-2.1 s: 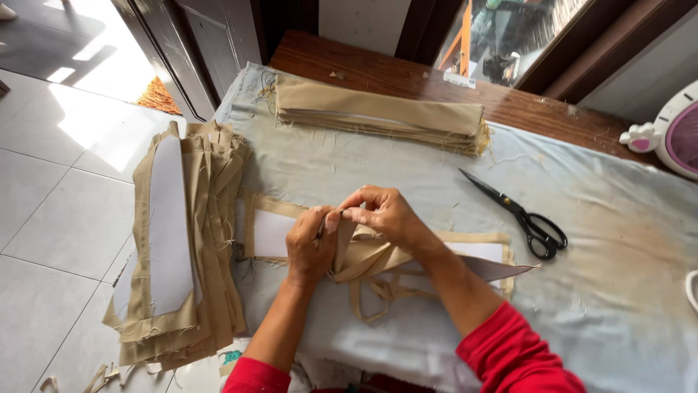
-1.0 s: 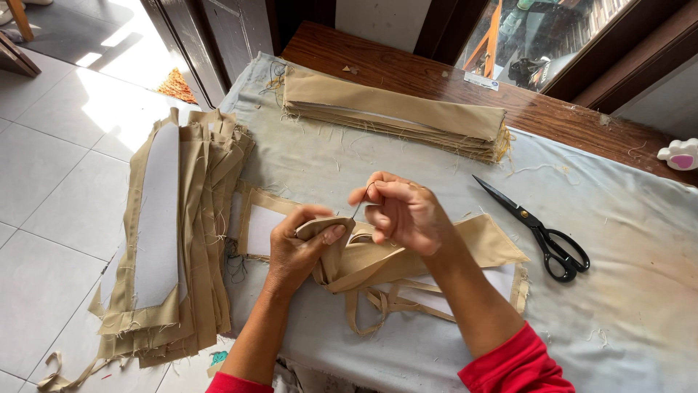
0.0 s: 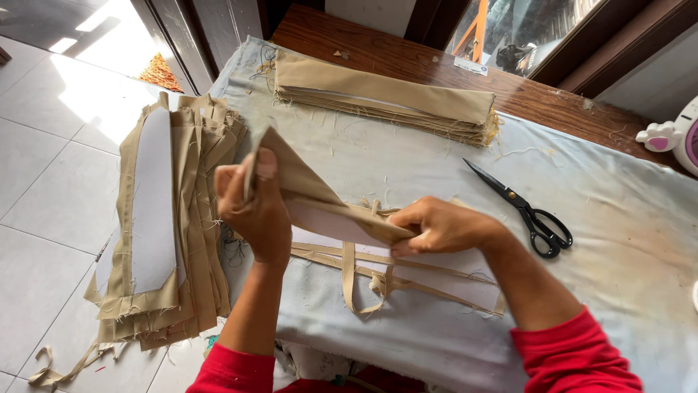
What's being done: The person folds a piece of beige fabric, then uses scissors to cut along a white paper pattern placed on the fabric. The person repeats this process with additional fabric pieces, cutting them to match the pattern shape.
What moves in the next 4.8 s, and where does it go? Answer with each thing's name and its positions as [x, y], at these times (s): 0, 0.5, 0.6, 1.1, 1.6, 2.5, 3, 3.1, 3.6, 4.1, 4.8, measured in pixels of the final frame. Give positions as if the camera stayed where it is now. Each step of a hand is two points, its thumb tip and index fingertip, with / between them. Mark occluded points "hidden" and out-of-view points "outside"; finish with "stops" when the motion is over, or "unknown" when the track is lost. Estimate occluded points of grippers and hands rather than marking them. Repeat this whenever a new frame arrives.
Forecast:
beige collar piece with white interfacing: [340, 218] [361, 205] [367, 191] [332, 193] [327, 201] [326, 204] [318, 201] [318, 200] [332, 192] [339, 186] [364, 169]
left hand: [268, 154]/[269, 161] [195, 120]/[202, 128] [203, 111]/[208, 119] [417, 235]/[399, 233] [416, 211]/[414, 200] [439, 212]/[431, 194] [431, 214]/[431, 205] [428, 224]/[426, 215] [420, 243]/[414, 234] [421, 243]/[412, 235] [376, 208]/[378, 196]
right hand: [408, 248]/[400, 248] [473, 226]/[473, 225] [464, 214]/[459, 215] [444, 199]/[433, 197] [435, 203]/[426, 198] [458, 200]/[465, 199] [449, 205]/[430, 201] [422, 222]/[403, 219] [423, 216]/[422, 218] [412, 246]/[407, 234] [407, 253]/[407, 242]

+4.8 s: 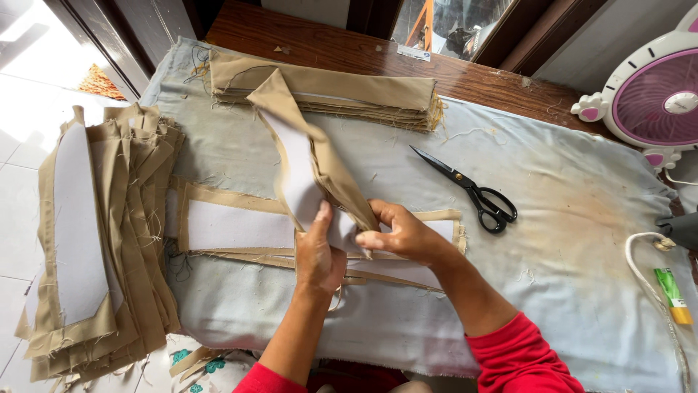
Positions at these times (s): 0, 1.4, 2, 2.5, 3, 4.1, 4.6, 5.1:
beige collar piece with white interfacing: [305, 164] [302, 194] [273, 209] [260, 217] [286, 207] [280, 216] [277, 225] [290, 229]
left hand: [322, 202]/[324, 190] [375, 250]/[367, 209] [354, 209]/[360, 190] [355, 200]/[359, 186] [377, 216]/[378, 208] [360, 211]/[355, 191] [363, 222]/[337, 178] [388, 239]/[386, 225]
right hand: [355, 243]/[355, 233] [392, 216]/[391, 209] [373, 211]/[374, 199] [375, 197]/[378, 185] [383, 183]/[392, 184] [406, 194]/[408, 204] [383, 203]/[370, 180] [383, 218]/[373, 213]

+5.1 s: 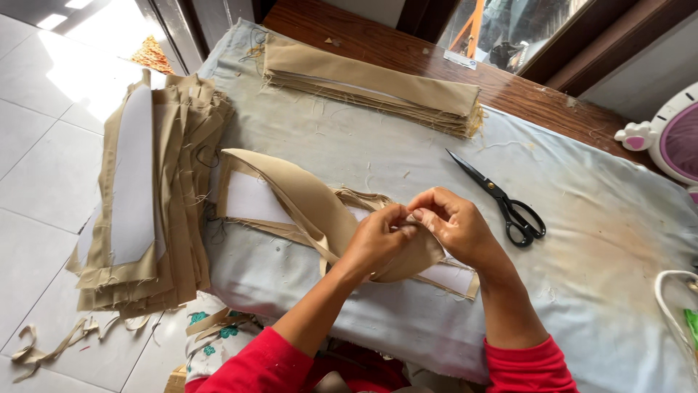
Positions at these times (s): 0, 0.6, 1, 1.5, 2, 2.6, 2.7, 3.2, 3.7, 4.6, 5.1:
beige collar piece with white interfacing: [322, 213] [308, 210] [290, 194] [292, 190] [359, 161] [345, 160] [345, 161] [349, 158] [349, 173] [349, 173] [361, 151]
black tailor's scissors: [498, 195] [498, 195] [498, 195] [498, 195] [498, 195] [488, 185] [510, 189] [558, 214] stops
left hand: [415, 236]/[414, 222] [386, 226]/[384, 211] [348, 201]/[344, 198] [355, 197]/[351, 188] [286, 159]/[288, 138] [308, 157]/[322, 140] [316, 157]/[328, 142] [327, 155]/[325, 155] [332, 172]/[332, 177] [272, 148]/[264, 147] [246, 104]/[241, 129]
right hand: [414, 214]/[405, 208] [411, 188]/[404, 198] [367, 151]/[365, 160] [355, 192]/[353, 183] [514, 142]/[518, 141] [485, 190]/[485, 177] [508, 191]/[509, 181] [401, 176]/[392, 163] [403, 198]/[404, 193] [441, 174]/[447, 176] [496, 159]/[488, 162]

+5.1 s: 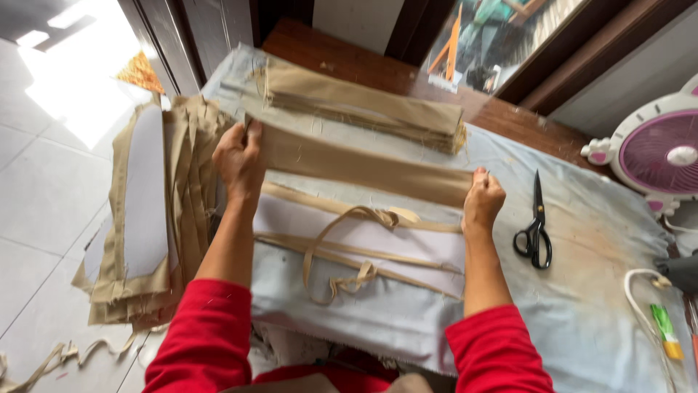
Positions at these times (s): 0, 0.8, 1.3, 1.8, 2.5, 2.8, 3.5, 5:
beige collar piece with white interfacing: [360, 166] [365, 109] [360, 111] [356, 104] [365, 101] stops
beige collar piece with white interfacing: [354, 233] [354, 233] [354, 233] [354, 233] [354, 233] [354, 233] [344, 240] [254, 109]
thin beige fabric scrap strip: [329, 253] [329, 253] [329, 253] [329, 253] [323, 298] hidden hidden hidden
left hand: [256, 122]/[249, 145] [266, 55]/[260, 72] [276, 66]/[267, 75] [275, 55]/[271, 86] [309, 177]/[305, 159] [313, 182]/[309, 161] [360, 275]/[370, 283] [299, 136]/[295, 136]
right hand: [482, 173]/[474, 176] [482, 113]/[484, 120] [454, 121]/[461, 121] [441, 114]/[454, 103] [358, 318]/[347, 321] outside [440, 278]/[429, 272] [520, 245]/[539, 243]

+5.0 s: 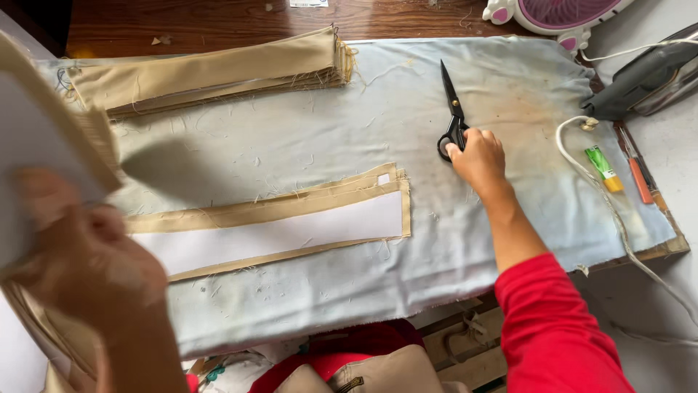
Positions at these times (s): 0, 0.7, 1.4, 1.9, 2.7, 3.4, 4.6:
beige collar piece with white interfacing: [49, 153] [107, 200] [108, 218] [113, 216] [119, 220] [126, 212] [139, 211]
black tailor's scissors: [457, 118] [300, 184] [273, 196] [264, 200] [274, 204] [281, 194] [288, 195]
left hand: [114, 164]/[108, 166] [211, 133]/[225, 130] [206, 143]/[210, 135] [210, 149]/[201, 139] [214, 152]/[208, 143] [249, 157]/[252, 149] [269, 172]/[275, 163]
right hand: [449, 148]/[466, 137] [310, 200]/[306, 213] [283, 232]/[294, 235] [274, 233]/[285, 238] [277, 238]/[298, 246] [286, 223]/[301, 239] [288, 224]/[304, 240]

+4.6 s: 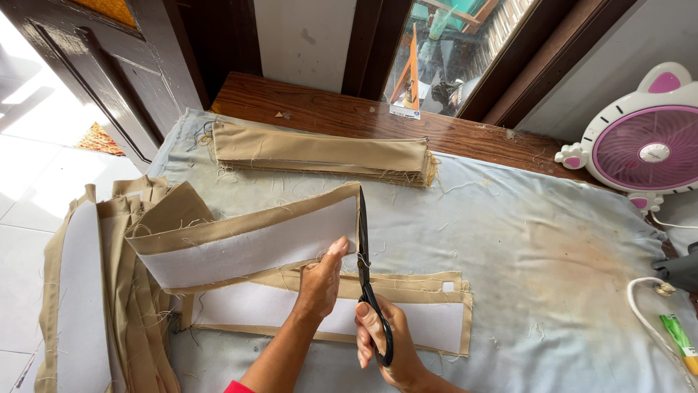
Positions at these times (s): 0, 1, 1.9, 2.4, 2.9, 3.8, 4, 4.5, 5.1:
beige collar piece with white interfacing: [224, 251] [228, 245] [269, 196] [244, 216] [247, 213] [272, 239] [272, 239] [273, 237] [252, 91]
black tailor's scissors: [365, 278] [367, 280] [369, 369] [359, 364] [362, 366] [370, 372] [370, 366] [374, 361] [333, 198]
left hand: [345, 248]/[349, 240] [333, 246]/[341, 240] [296, 250]/[298, 236] [279, 287]/[282, 270] [284, 290]/[286, 275] [298, 323]/[282, 255] [302, 323]/[285, 257] [306, 317]/[287, 255] [237, 73]/[228, 35]
right hand: [355, 306]/[364, 326] [359, 309]/[360, 323] outside outside outside outside outside outside [327, 244]/[341, 257]

